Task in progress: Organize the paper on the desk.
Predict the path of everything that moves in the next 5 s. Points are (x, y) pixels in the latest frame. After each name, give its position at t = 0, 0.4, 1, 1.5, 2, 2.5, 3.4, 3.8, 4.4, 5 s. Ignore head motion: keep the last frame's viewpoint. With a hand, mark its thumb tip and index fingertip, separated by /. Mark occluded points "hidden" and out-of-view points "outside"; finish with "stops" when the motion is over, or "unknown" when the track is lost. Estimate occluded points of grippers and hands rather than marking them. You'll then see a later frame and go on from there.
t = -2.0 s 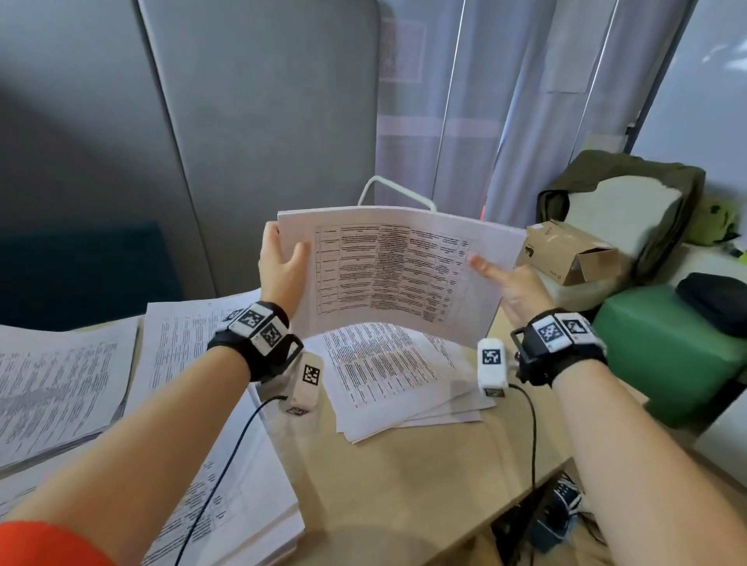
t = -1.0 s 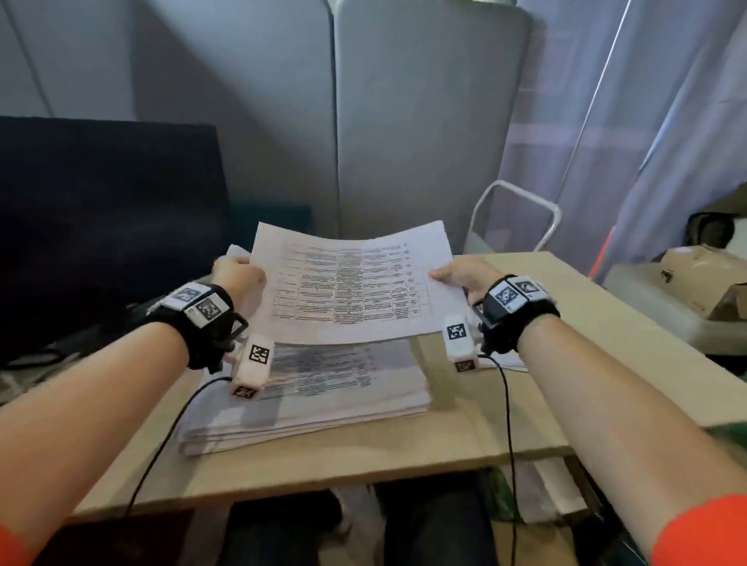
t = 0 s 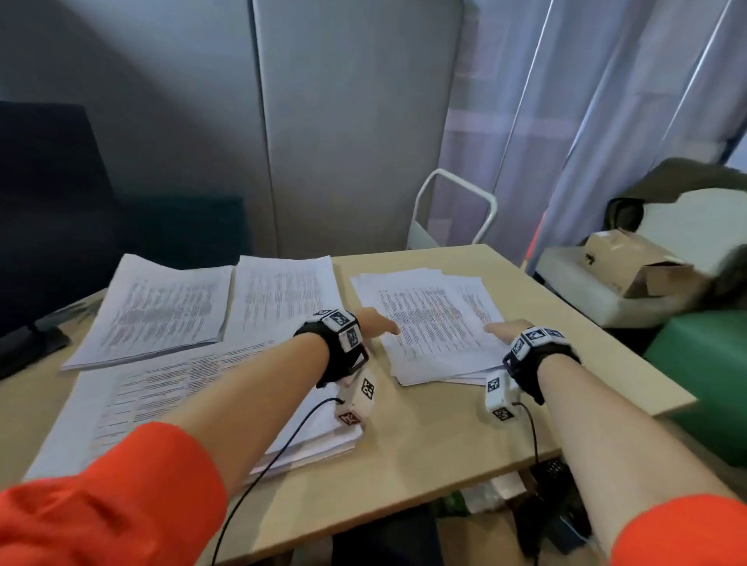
loose bunch of printed sheets: (430, 324) (419, 321) (419, 318) (454, 198) (409, 217) (437, 243) (237, 336) (241, 371) hidden hidden
thick stack of printed tables: (175, 408) (175, 408) (175, 408) (175, 408) (175, 408) (175, 408) (175, 408) (248, 395) (248, 383) (248, 375)
left hand: (399, 330)/(382, 329) (409, 315)/(390, 314) (389, 300)/(388, 291) (400, 195)/(406, 175) (366, 206)/(371, 193) (345, 251)/(347, 231) (81, 364)/(85, 355) (118, 436)/(98, 426) (83, 440)/(81, 444) (94, 460)/(91, 406)
right hand: (483, 328)/(501, 334) (456, 318)/(471, 316) (458, 327)/(474, 327) (485, 208)/(492, 197) (474, 224)/(494, 238) (500, 241)/(510, 238) (315, 343)/(327, 327) (282, 385)/(314, 352) (290, 400)/(323, 374) (282, 406)/(317, 372)

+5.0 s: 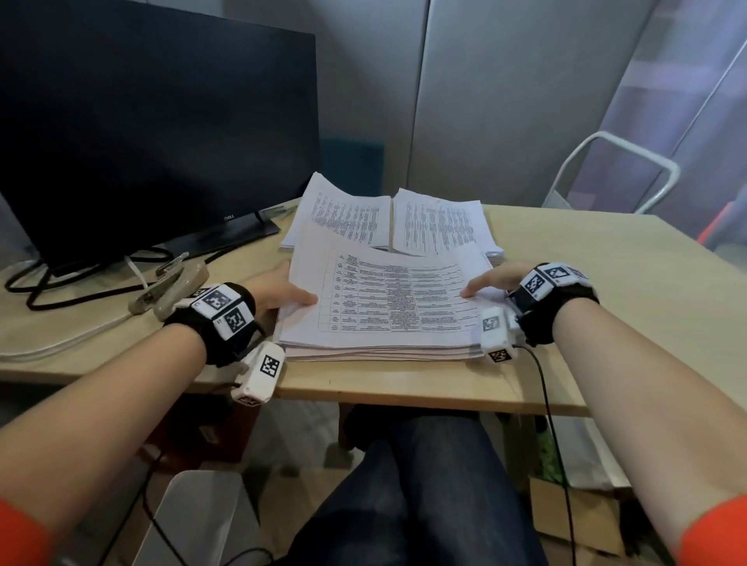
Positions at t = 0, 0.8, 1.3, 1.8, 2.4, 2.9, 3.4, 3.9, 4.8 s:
thick stack of printed tables: (385, 298) (413, 244) (405, 287) (403, 278) (422, 212) (444, 213) (446, 193) (450, 194) (451, 199)
left hand: (317, 304)/(310, 270) (320, 258)/(324, 255) (322, 279)/(309, 277) (324, 266)/(309, 247) (337, 206)/(319, 170) (348, 195)/(336, 190) (340, 179)/(323, 169) (343, 159)/(341, 155) (341, 189)/(343, 178)
right hand: (455, 303)/(475, 291) (490, 243)/(482, 223) (463, 290)/(464, 286) (470, 287)/(462, 282) (493, 255)/(484, 243) (507, 234)/(505, 213) (510, 217)/(513, 196) (512, 190)/(517, 184) (547, 180)/(535, 177)

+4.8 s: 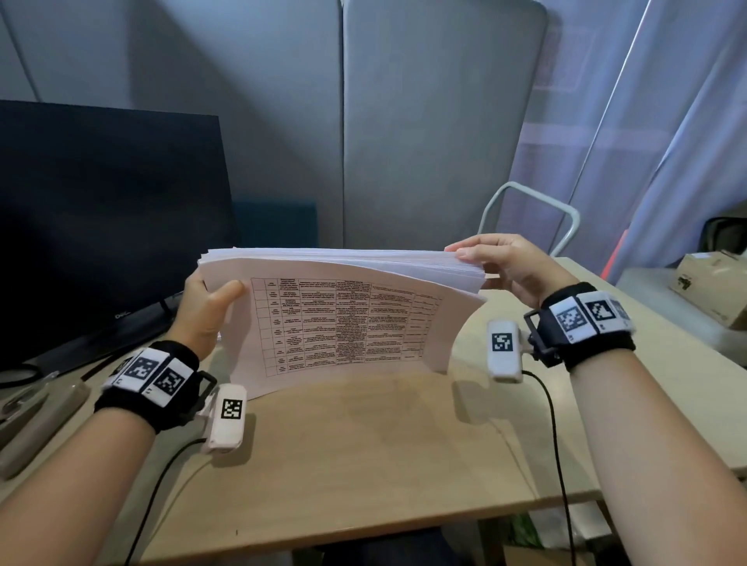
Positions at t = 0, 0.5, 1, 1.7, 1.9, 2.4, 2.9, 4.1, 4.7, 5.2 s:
thick stack of printed tables: (344, 317) (344, 314) (342, 311) (340, 305) (340, 265) (337, 293) (343, 308) (363, 271) stops
left hand: (245, 283)/(248, 268) (248, 278)/(247, 264) (248, 276)/(248, 263) (241, 265)/(242, 252) (241, 235)/(237, 221) (230, 266)/(236, 254) (283, 238)/(234, 188) (320, 227)/(298, 211) (323, 208)/(305, 189) (327, 202)/(313, 192)
right hand: (458, 258)/(447, 255) (453, 250)/(446, 243) (464, 240)/(448, 231) (421, 262)/(422, 267) (421, 236)/(417, 237) (411, 288)/(410, 279) (415, 300)/(414, 280) (399, 232)/(437, 201) (443, 142)/(437, 149) (436, 146)/(431, 155)

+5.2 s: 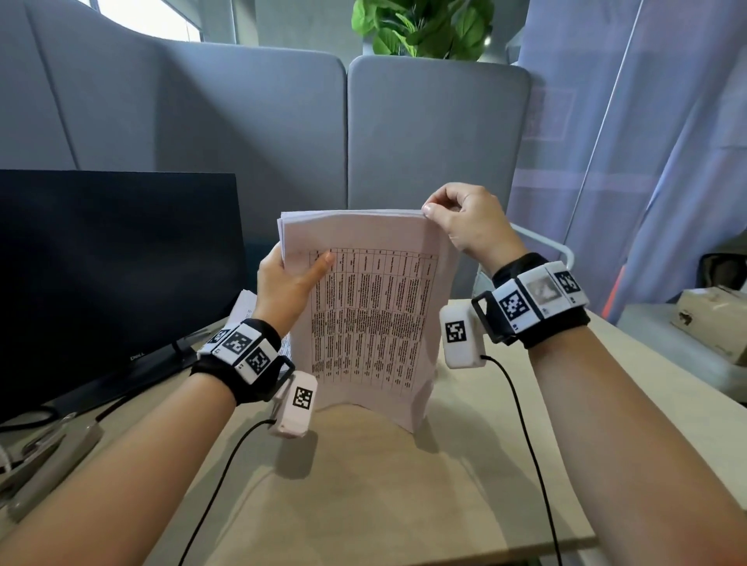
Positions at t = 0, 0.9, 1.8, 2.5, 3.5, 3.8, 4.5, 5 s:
thick stack of printed tables: (366, 313) (348, 431) (346, 448) (347, 452) (346, 441) (346, 443) (351, 279) (349, 300)
left hand: (332, 254)/(320, 245) (318, 342)/(302, 348) (306, 356)/(297, 375) (288, 357)/(292, 377) (301, 374)/(298, 378) (300, 371)/(296, 366) (282, 220)/(280, 213) (297, 261)/(291, 253)
right hand: (429, 204)/(425, 213) (390, 344)/(395, 352) (407, 393)/(411, 392) (397, 378)/(404, 386) (421, 511)/(437, 502) (450, 525)/(459, 509) (394, 275)/(397, 259) (376, 269)/(391, 254)

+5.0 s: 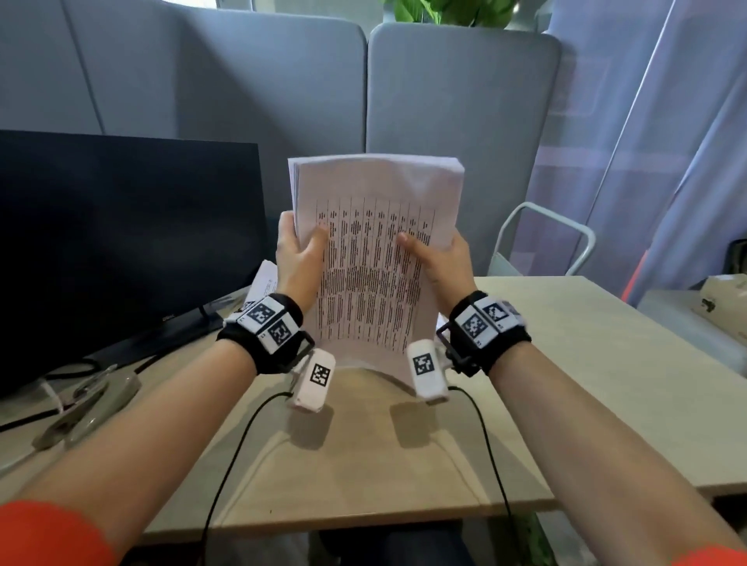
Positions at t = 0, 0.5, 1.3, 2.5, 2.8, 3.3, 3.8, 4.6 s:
thick stack of printed tables: (371, 266) (376, 281) (368, 283) (366, 320) (365, 320) (365, 309) (366, 325) (508, 311)
left hand: (323, 226)/(317, 218) (342, 240)/(334, 235) (277, 275)/(284, 273) (276, 291)/(282, 273) (276, 292)/(284, 278) (274, 284)/(281, 275) (284, 306)/(289, 295) (377, 334)/(369, 331)
right hand: (399, 236)/(413, 222) (402, 274)/(405, 264) (439, 283)/(457, 260) (447, 291)/(450, 272) (450, 284)/(466, 269) (435, 292)/(435, 280) (434, 317)/(431, 307) (527, 331)/(513, 339)

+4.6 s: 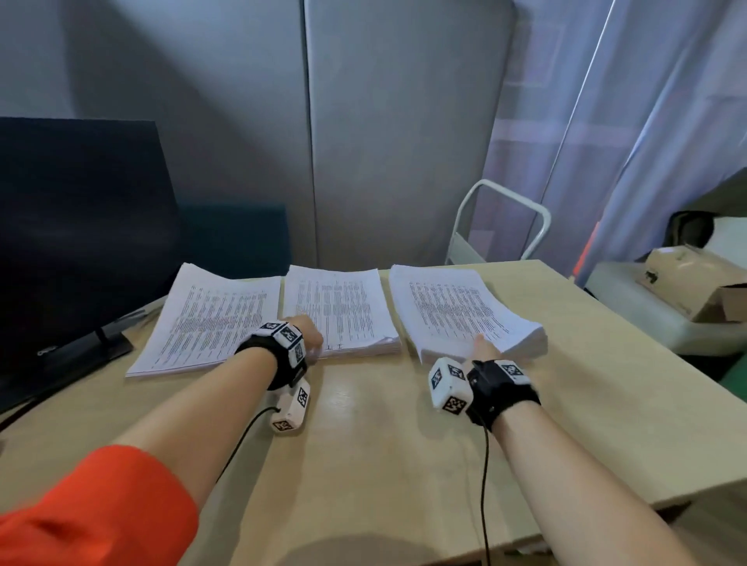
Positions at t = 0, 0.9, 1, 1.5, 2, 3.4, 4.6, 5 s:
paper stack with handwritten marks: (341, 308) (333, 307) (331, 308) (340, 306) (334, 249) (320, 273) (441, 272) (456, 313)
left hand: (317, 347)/(309, 343) (314, 350)/(303, 342) (316, 346)/(308, 337) (313, 308)/(304, 306) (285, 257)/(281, 245) (269, 201)/(290, 193) (394, 292)/(397, 282) (413, 330)/(417, 332)
right hand: (480, 335)/(465, 344) (368, 324)/(372, 329) (370, 340)/(376, 338) (362, 349)/(374, 331) (364, 258)/(379, 262) (366, 259)/(365, 258) (481, 293)/(482, 280) (494, 337)/(504, 334)

